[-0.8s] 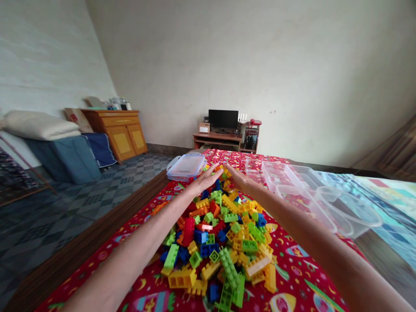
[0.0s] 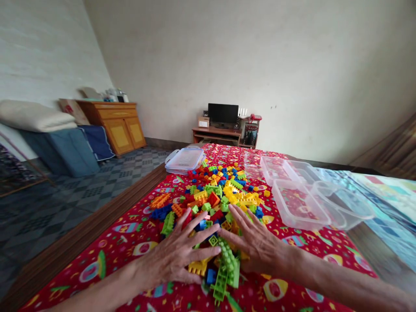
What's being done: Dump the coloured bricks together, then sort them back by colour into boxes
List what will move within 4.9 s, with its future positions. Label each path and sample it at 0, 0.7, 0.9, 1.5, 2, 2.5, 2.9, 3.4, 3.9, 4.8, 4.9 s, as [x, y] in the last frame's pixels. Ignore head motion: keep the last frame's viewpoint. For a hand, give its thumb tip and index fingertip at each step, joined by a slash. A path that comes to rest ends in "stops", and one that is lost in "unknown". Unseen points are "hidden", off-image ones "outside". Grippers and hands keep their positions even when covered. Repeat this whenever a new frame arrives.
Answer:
pile of coloured bricks: [211, 221] [218, 213] [217, 213] [219, 210] [218, 211] [218, 212] [216, 212] [218, 213] [219, 221] stops
left hand: [200, 280]/[221, 253] [194, 188]/[196, 172] [174, 230]/[178, 194] [202, 210]/[210, 192] [194, 174]/[196, 171] [189, 191]/[182, 174] [206, 185]/[200, 169] [172, 186]/[172, 176] [206, 196]/[198, 177] [176, 231]/[181, 200] [173, 276]/[180, 219]
right hand: [239, 266]/[217, 231] [240, 205]/[237, 180] [263, 253]/[249, 207] [232, 205]/[224, 185] [229, 173]/[227, 159] [233, 189]/[227, 184] [214, 174]/[215, 183] [248, 186]/[245, 185] [238, 197]/[224, 193] [238, 175]/[236, 169] [221, 189]/[221, 173]

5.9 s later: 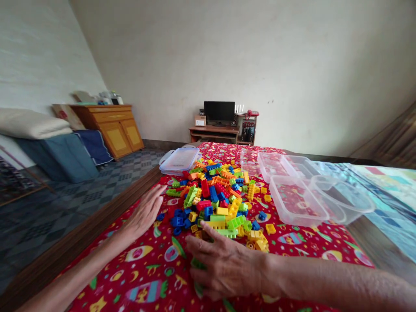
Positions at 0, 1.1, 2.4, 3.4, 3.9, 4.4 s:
pile of coloured bricks: [216, 204] [223, 210] [226, 193] [221, 203] [211, 206] [214, 205]
left hand: [161, 199]/[166, 187] [189, 194]/[194, 180] [200, 220]/[212, 207] [179, 177]/[184, 176] [176, 179]/[181, 176] [187, 177]/[189, 175]
right hand: [201, 292]/[197, 273] outside [226, 244]/[214, 224] [212, 157]/[214, 162] [189, 162]/[189, 160] [188, 162]/[187, 160]

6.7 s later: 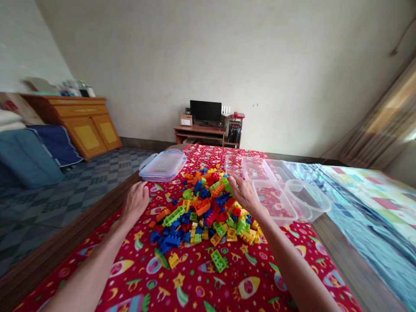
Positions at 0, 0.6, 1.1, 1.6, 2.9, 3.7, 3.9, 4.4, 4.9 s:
pile of coloured bricks: [208, 212] [200, 210] [206, 210] [208, 209] [215, 207] [211, 208] [210, 210] [212, 207] [212, 207]
left hand: [148, 185]/[151, 180] [156, 191]/[160, 189] [192, 187]/[194, 177] [180, 266]/[175, 217] [226, 170]/[224, 172] [209, 186]/[217, 180] [205, 188]/[212, 183] [203, 183]/[209, 183] [205, 181]/[210, 178]
right hand: [229, 177]/[224, 183] [221, 192]/[219, 186] [224, 188]/[223, 178] [226, 195]/[227, 181] [235, 183]/[231, 181] [226, 198]/[223, 191] [231, 195]/[227, 195] [225, 189]/[218, 187] [224, 184]/[224, 187]

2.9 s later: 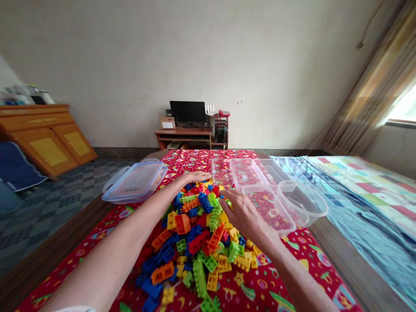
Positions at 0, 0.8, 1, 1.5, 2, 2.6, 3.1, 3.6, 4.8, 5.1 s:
pile of coloured bricks: [198, 236] [191, 244] stops
orange brick: hidden hidden hidden hidden [194, 200] [202, 196] [198, 200] [222, 171] [216, 174] [216, 174]
long orange studded brick: [190, 205] [190, 205] [190, 205] [190, 205] [190, 205] [190, 205] [190, 205] [185, 216] [216, 166] [219, 173]
left hand: [212, 179]/[211, 181] [190, 207]/[200, 196] [186, 210]/[196, 200] [182, 204]/[191, 202] [185, 200]/[192, 194] [189, 200]/[190, 193] [192, 200]/[196, 190] [194, 220]/[198, 211] [180, 197]/[186, 196] [181, 209]/[186, 203]
right hand: [222, 200]/[216, 196] [213, 218]/[209, 209] [219, 213]/[214, 213] [211, 205]/[203, 204] [209, 200]/[210, 204] [205, 192]/[204, 186] [202, 198]/[203, 192] [225, 168]/[226, 165] [221, 168]/[225, 176] [221, 177]/[224, 186]

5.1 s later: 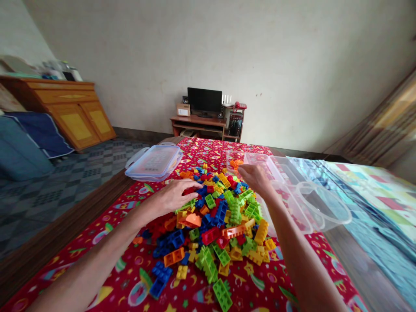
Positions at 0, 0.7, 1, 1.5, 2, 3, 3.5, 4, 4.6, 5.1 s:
bunch of green bricks: [187, 205] [192, 196] [206, 197] [214, 192] [240, 175] [272, 177] [286, 177] stops
small green brick: [210, 201] [210, 201] [210, 201] [210, 201] [210, 201] [210, 201] [210, 201] [210, 195] [227, 192] [289, 162]
left hand: [199, 193]/[203, 189] [199, 199]/[203, 189] [207, 191]/[209, 179] [211, 190]/[207, 177] [207, 185]/[208, 178] [203, 185]/[208, 186] [211, 210]/[217, 195] [209, 199]/[213, 189] [210, 192]/[215, 187] [203, 191]/[208, 190]
right hand: [240, 168]/[241, 178] [233, 198]/[233, 196] [227, 205]/[224, 198] [220, 194]/[219, 192] [239, 177]/[241, 181] [258, 162]/[254, 161] [232, 200]/[229, 189] [231, 195]/[224, 185] [219, 196]/[214, 189] [283, 164]/[282, 164]

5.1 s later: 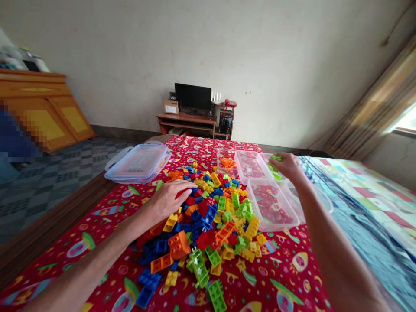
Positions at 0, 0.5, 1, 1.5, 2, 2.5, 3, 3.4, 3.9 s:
small green brick: [277, 159] [273, 170] [273, 170] [273, 170] [273, 170] [273, 170] [273, 170] hidden hidden
bunch of red bricks: hidden hidden hidden [209, 205] [204, 199] [203, 196] [210, 193] [268, 167] [274, 176]
left hand: [193, 191]/[198, 189] [190, 193]/[194, 189] [190, 201]/[200, 192] [180, 192]/[185, 187] [193, 186]/[196, 173] [196, 194]/[187, 172] [195, 190]/[186, 163] [188, 181]/[192, 172] [190, 189]/[199, 188]
right hand: [272, 160]/[271, 160] [262, 155]/[261, 153] [203, 207]/[202, 197] [209, 198]/[202, 191] [209, 191]/[205, 180] [197, 204]/[197, 182] [205, 200]/[201, 180] [259, 165]/[261, 153] [269, 178]/[266, 168]

